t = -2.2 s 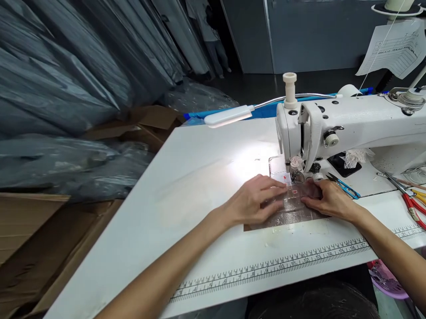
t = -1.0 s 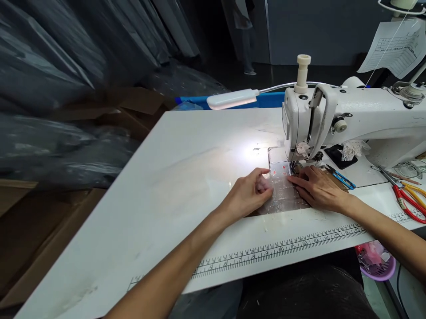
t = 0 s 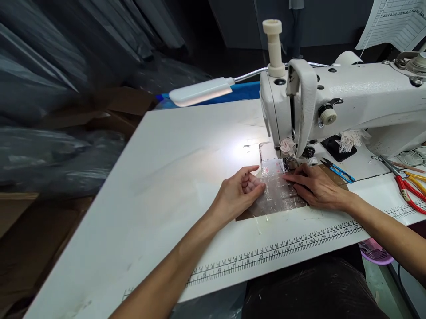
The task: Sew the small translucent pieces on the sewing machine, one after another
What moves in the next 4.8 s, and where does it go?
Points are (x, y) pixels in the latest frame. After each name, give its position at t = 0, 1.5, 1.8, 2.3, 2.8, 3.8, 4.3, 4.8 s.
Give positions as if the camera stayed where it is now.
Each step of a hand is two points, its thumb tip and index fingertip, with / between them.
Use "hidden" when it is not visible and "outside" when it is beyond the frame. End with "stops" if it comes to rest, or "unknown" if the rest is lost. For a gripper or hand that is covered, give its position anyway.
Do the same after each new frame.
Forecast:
left hand: (266, 184)/(261, 168) (273, 181)/(275, 176) (281, 181)/(283, 175) (282, 180)/(285, 167) (280, 181)/(287, 167) (282, 180)/(284, 170) (281, 196)/(286, 188) (283, 188)/(285, 177)
right hand: (293, 185)/(280, 178) (298, 194)/(283, 193) (298, 193)/(284, 192) (296, 189)/(284, 182) stops

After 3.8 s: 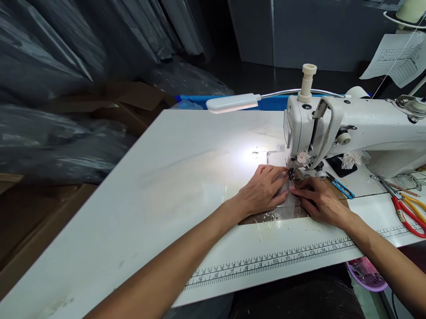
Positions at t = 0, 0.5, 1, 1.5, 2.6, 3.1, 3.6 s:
small translucent piece: (286, 194) (288, 192) (288, 191) (287, 185) (288, 188) (288, 181) (288, 182)
left hand: (288, 189)/(290, 179) (286, 204)/(290, 197) (288, 197)/(290, 186) (289, 190)/(290, 179) (289, 200)/(293, 199) (289, 193)/(291, 196) (290, 193)/(289, 197)
right hand: (301, 197)/(288, 192) (301, 198)/(288, 191) (301, 198)/(288, 190) (300, 194)/(289, 187) (301, 191)/(290, 187) (305, 185)/(292, 183) (303, 192)/(289, 190)

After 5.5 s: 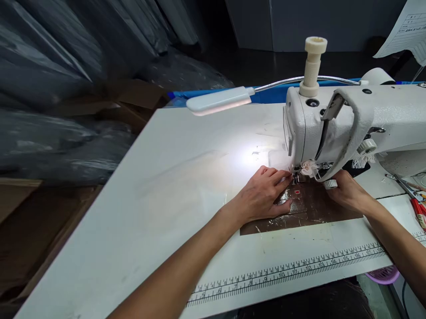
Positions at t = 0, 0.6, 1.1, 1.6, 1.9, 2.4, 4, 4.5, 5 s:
small translucent piece: (281, 165) (280, 160) (280, 152) (262, 121) hidden hidden hidden hidden hidden
left hand: (291, 198)/(293, 184) (289, 192)/(292, 179) (284, 157)/(286, 149) (266, 128)/(267, 124) (259, 140)/(257, 144) (264, 146)/(260, 132) (167, 189)/(175, 189) (313, 288)/(324, 263) (288, 224)/(297, 208)

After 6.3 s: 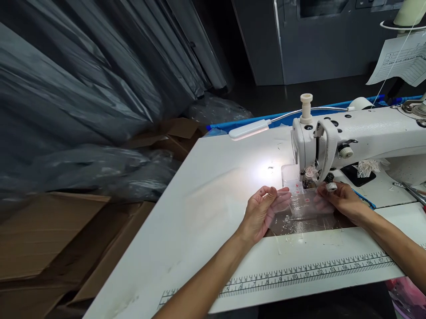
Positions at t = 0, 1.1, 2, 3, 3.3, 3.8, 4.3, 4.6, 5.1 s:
small translucent piece: (304, 202) (311, 211) (292, 212) (294, 210) (293, 211) (301, 208) (300, 203) stops
left hand: (281, 186)/(273, 195) (302, 232)/(305, 221) (284, 205)/(276, 190) (287, 204)/(277, 193) (283, 199)/(276, 191) (303, 203)/(302, 198) (302, 197)/(303, 188) stops

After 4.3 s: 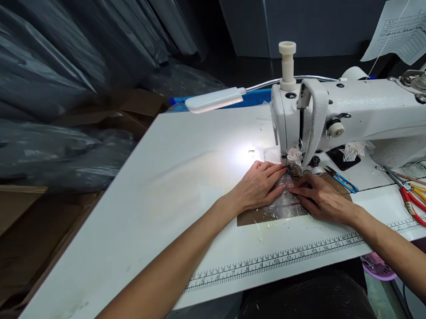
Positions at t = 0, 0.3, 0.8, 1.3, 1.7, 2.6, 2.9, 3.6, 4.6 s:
small translucent piece: (283, 190) (283, 189) (283, 189) (284, 192) (284, 192) (283, 182) (282, 174) stops
left hand: (285, 184)/(287, 173) (285, 184)/(287, 174) (286, 186)/(288, 175) (287, 186)/(287, 177) (285, 197)/(289, 189) (286, 183)/(284, 175) (285, 179)/(284, 170) (286, 198)/(289, 198) (284, 200)/(287, 193)
right hand: (299, 196)/(286, 192) (299, 196)/(287, 193) (299, 197)/(286, 194) (299, 196)/(288, 192) (299, 196)/(288, 193) (299, 189)/(284, 182) (304, 186)/(290, 180) (308, 177)/(299, 179) (298, 187)/(288, 180)

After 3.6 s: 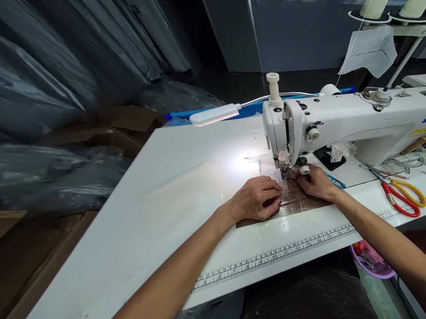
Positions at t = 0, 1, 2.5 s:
small translucent piece: (276, 176) (275, 179) (267, 163)
left hand: (280, 197)/(284, 198) (279, 200)/(282, 194) (279, 191)/(278, 181)
right hand: (300, 178)/(292, 181) (292, 188)/(282, 183) (296, 178)/(302, 183)

